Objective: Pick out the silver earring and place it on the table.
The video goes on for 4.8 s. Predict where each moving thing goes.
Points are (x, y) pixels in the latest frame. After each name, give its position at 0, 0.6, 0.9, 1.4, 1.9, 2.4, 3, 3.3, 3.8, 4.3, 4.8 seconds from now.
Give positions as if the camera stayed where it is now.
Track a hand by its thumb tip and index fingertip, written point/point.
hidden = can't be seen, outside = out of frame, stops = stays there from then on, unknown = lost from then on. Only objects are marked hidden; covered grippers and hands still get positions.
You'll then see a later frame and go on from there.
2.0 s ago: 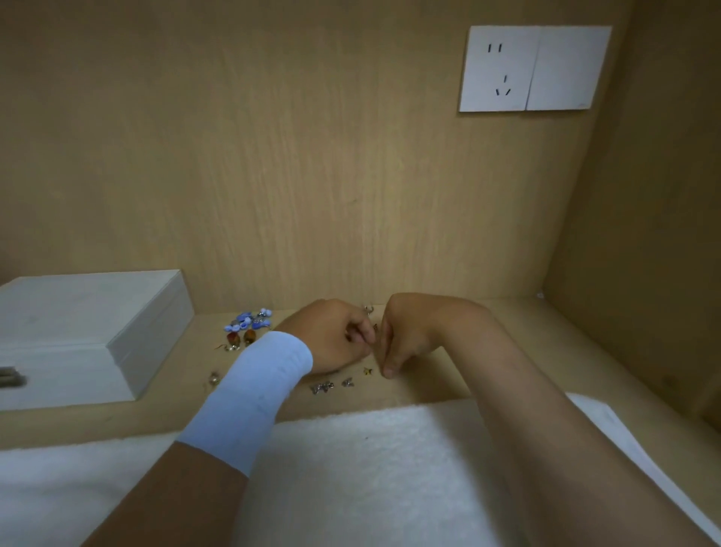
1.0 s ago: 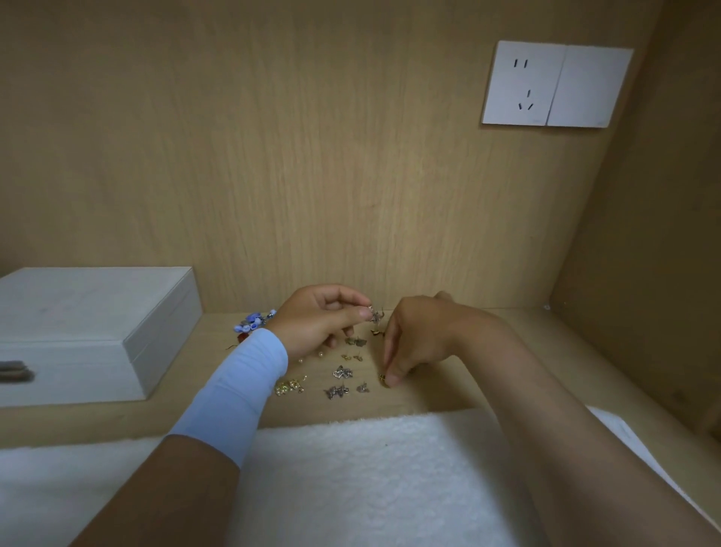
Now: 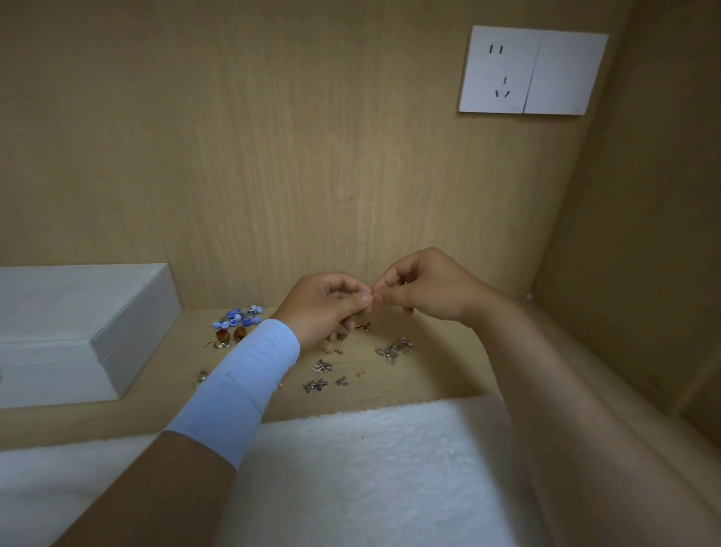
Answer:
small silver earring: hidden hidden hidden hidden hidden hidden (385, 342) (352, 379) stops
left hand: (367, 299)/(370, 300) (379, 343)/(384, 341) (379, 342)/(386, 334) (384, 322)/(389, 308) (360, 307)/(363, 297) (364, 348)/(370, 343) (367, 366)/(370, 366) (339, 323)/(341, 327) (373, 276)/(371, 278) (385, 309)/(386, 309) (382, 350)/(383, 349)
right hand: (377, 298)/(374, 297) (411, 328)/(415, 326) (413, 334)/(413, 329) (412, 314)/(411, 321) (384, 341)/(382, 336) (376, 356)/(373, 348) (377, 345)/(378, 341) (348, 380)/(345, 373) (377, 291)/(371, 280) (422, 341)/(427, 337) (435, 326)/(431, 327)

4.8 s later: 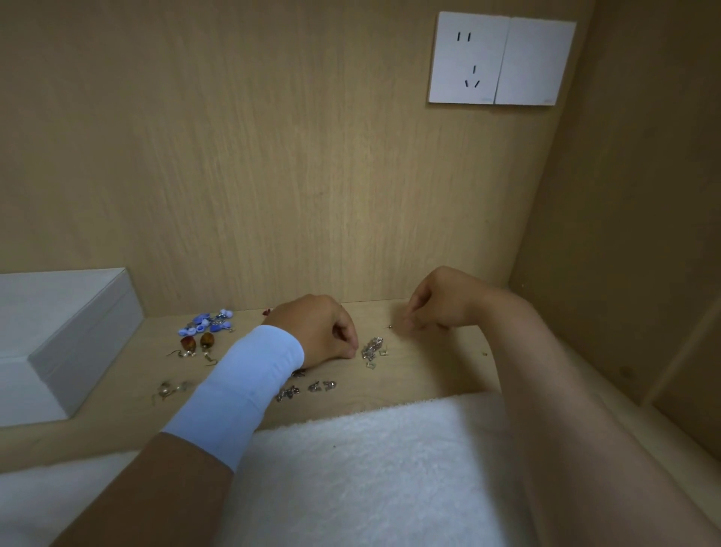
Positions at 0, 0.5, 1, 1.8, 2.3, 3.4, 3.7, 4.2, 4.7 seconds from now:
left hand: (356, 352)/(357, 351) (399, 327)/(407, 325) (407, 324)/(409, 322) (372, 308)/(370, 314) (376, 310)/(374, 308) (365, 313)/(370, 295) (364, 306)/(366, 296) (342, 315)/(351, 297) (343, 304)/(350, 300)
right hand: (411, 324)/(407, 326) (491, 346)/(484, 341) (442, 340)/(448, 337) (383, 312)/(381, 316) (387, 310)/(385, 314) (369, 306)/(366, 308) (361, 291)/(365, 290) (374, 346)/(367, 341) (362, 320)/(361, 321)

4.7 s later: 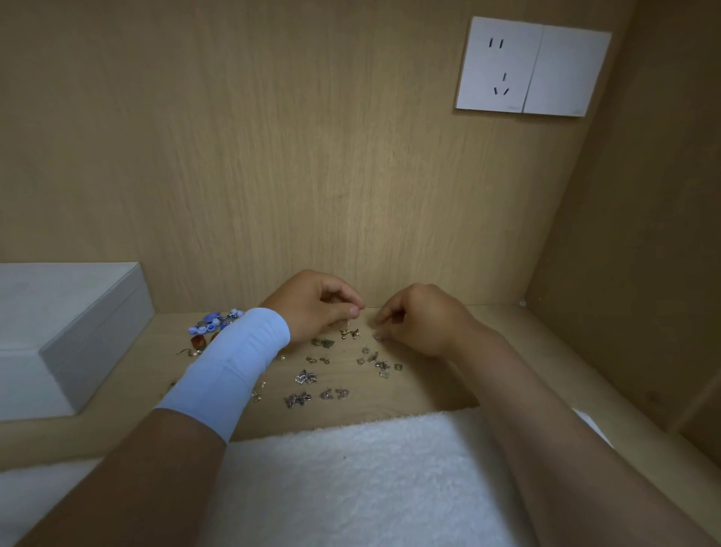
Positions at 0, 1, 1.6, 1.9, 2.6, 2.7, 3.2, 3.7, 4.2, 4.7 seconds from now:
small silver earring: hidden (375, 356) (370, 297) (372, 300) (371, 305) (371, 303) (411, 363) (411, 355) stops
left hand: (357, 310)/(366, 306) (358, 308)/(361, 309) (366, 294)/(368, 303) (370, 296)/(371, 310) (370, 297)/(367, 290) (373, 292)/(366, 281) (380, 363)/(388, 356) (392, 309)/(396, 313) (397, 341)/(407, 338) (383, 328)/(390, 327)
right hand: (376, 327)/(375, 328) (372, 353)/(371, 352) (372, 286)/(369, 292) (373, 303)/(372, 296) (376, 329)/(374, 314) (369, 323)/(365, 307) (409, 367)/(410, 353) (399, 316)/(391, 307) (423, 336)/(425, 336) (414, 317)/(405, 318)

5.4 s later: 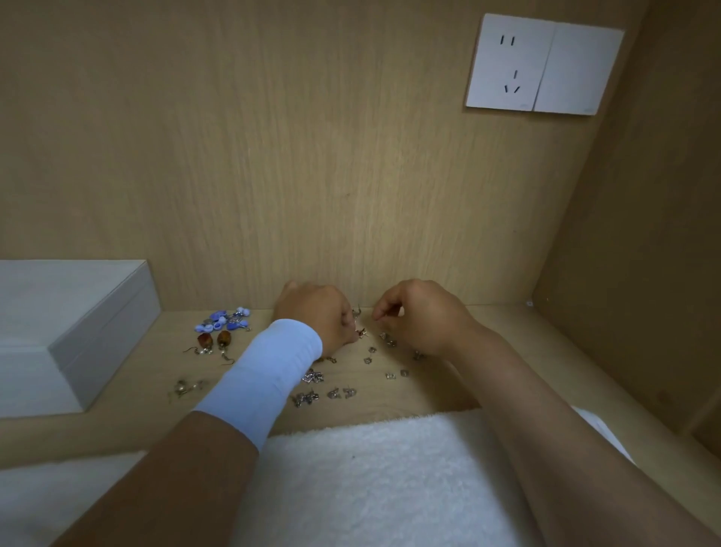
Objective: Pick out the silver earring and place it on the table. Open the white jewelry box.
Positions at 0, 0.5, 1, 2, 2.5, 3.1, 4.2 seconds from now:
white jewelry box: (63, 333) (63, 333) (63, 333) (63, 333) (119, 313) (124, 316) (83, 326)
left hand: (359, 322)/(347, 327) (384, 267)/(382, 285) (399, 351)/(402, 347) (177, 294)/(186, 271) outside outside outside
right hand: (378, 320)/(374, 320) (379, 288)/(379, 278) (416, 328)/(421, 330) (231, 307)/(224, 285) outside outside outside

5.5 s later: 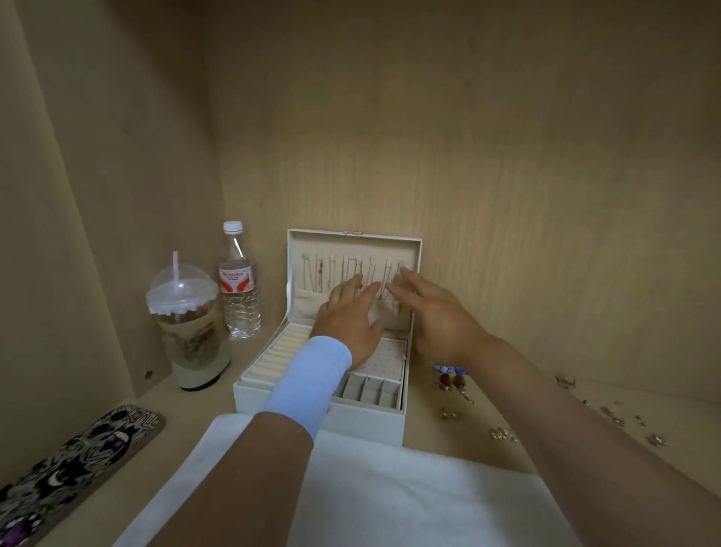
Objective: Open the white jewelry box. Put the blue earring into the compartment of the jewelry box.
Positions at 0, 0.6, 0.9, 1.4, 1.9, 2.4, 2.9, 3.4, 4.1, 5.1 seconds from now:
blue flower earring: (458, 370) (458, 370) (458, 370) (459, 368) (467, 337) (397, 351) (373, 389) (371, 393) stops
blue flower earring: (442, 369) (442, 369) (442, 369) (451, 365) (451, 333) (364, 344) (349, 347) (354, 350) (363, 361) (358, 354)
left hand: (380, 318)/(377, 279) (428, 325)/(438, 313) (439, 363)/(451, 365) (453, 363)/(441, 363) (446, 314)/(451, 317) (364, 337)/(374, 321) (352, 335)/(357, 331) (358, 335)/(358, 333) (366, 354)/(372, 340) (360, 335)/(357, 332)
right hand: (422, 330)/(391, 279) (476, 330)/(454, 316) (475, 368)/(454, 354) (462, 359)/(463, 360) (473, 324)/(468, 333) (402, 350)/(391, 339) (365, 382)/(365, 373) (369, 383)/(369, 385) (391, 350)/(381, 349) (363, 383)/(375, 395)

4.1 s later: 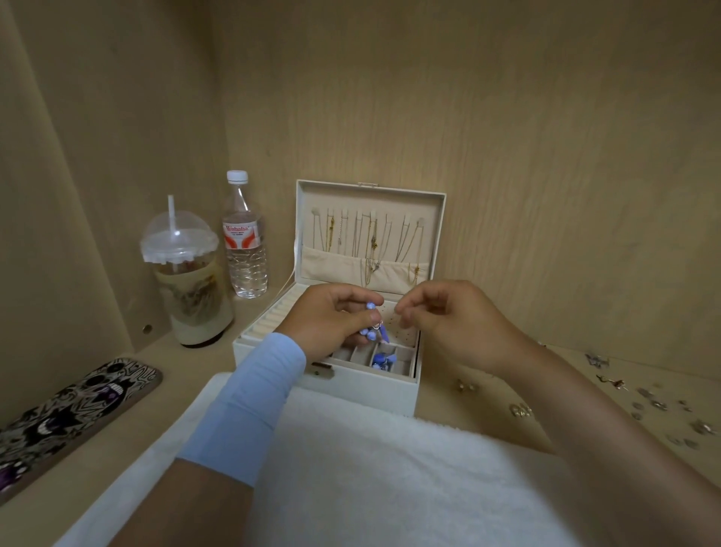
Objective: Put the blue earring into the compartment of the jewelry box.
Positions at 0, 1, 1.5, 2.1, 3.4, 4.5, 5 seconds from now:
blue flower earring: (374, 324) (368, 316) (366, 314) (395, 343) (387, 357) (386, 351) (387, 361)
left hand: (377, 316)/(384, 301) (371, 295)/(368, 292) (367, 295)/(365, 291) (390, 347)/(395, 334) (389, 358)/(384, 356) (380, 347)/(388, 339) (388, 357)/(392, 347)
right hand: (405, 313)/(394, 311) (373, 347)/(385, 361) (375, 341)/(388, 341) (406, 338)/(392, 347) (391, 346)/(384, 349) (395, 345)/(395, 354) (393, 349)/(383, 356)

